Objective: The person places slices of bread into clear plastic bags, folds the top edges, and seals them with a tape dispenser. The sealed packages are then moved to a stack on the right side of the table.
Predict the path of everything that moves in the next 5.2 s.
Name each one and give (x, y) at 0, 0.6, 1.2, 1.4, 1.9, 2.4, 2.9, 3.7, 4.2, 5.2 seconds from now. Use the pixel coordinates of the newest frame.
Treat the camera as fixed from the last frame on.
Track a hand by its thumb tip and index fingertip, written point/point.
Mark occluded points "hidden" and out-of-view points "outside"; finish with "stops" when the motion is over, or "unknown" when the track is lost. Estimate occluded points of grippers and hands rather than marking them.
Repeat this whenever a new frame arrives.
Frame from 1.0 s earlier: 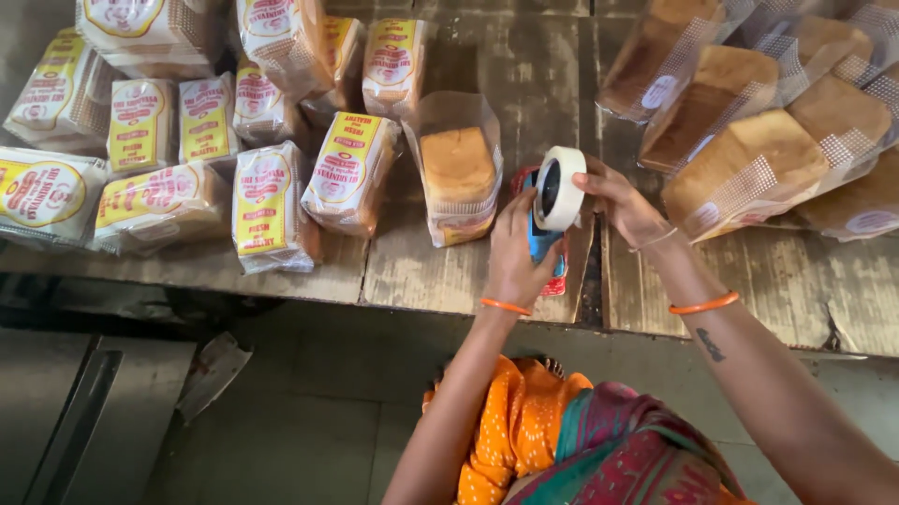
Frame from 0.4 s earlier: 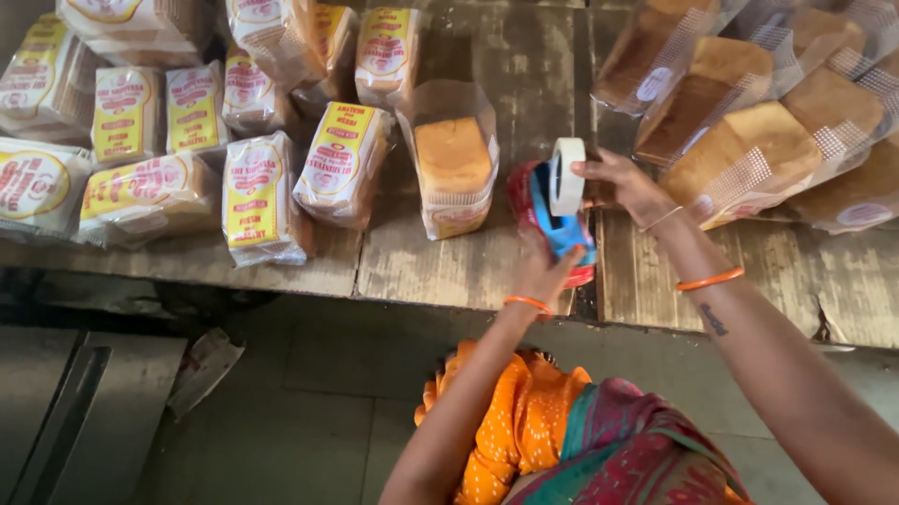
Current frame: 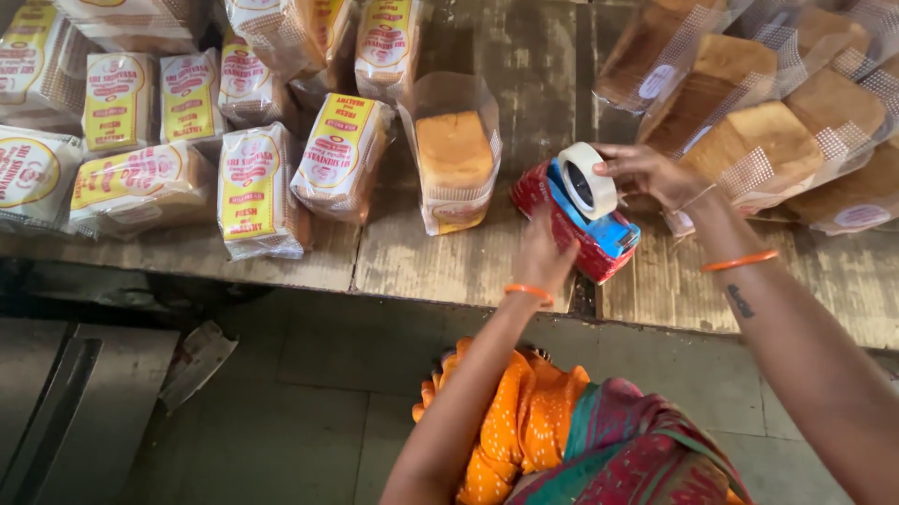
blue and red tape dispenser: (579, 224) (585, 227) (594, 234) (589, 230) (587, 231) (586, 234) (582, 234) (627, 249) (642, 238) (642, 238)
white tape roll: (586, 181) (575, 185) (575, 190) (574, 190) (568, 189) (564, 199) (556, 197) (609, 225) (641, 235) hidden
open clear bag of bread slices: (454, 156) (454, 156) (454, 156) (454, 156) (454, 156) (454, 156) (454, 156) (454, 156) (454, 156) (495, 135)
left hand: (577, 239)/(546, 196) (541, 202)/(551, 156) (544, 204)/(567, 159) (544, 209)/(548, 158) (579, 209)/(549, 160) (577, 210)/(538, 165) (578, 211)/(535, 170) (637, 226)/(616, 164) (532, 335)/(515, 280) (401, 53)/outside
right hand: (600, 165)/(583, 151) (589, 179)/(571, 160) (604, 182)/(603, 174) (712, 152)/(715, 134) (612, 202)/(619, 190) (682, 265)/(678, 250) (694, 310)/(685, 293) (782, 333)/(785, 331) (721, 278)/(720, 267) (454, 248)/(454, 213)

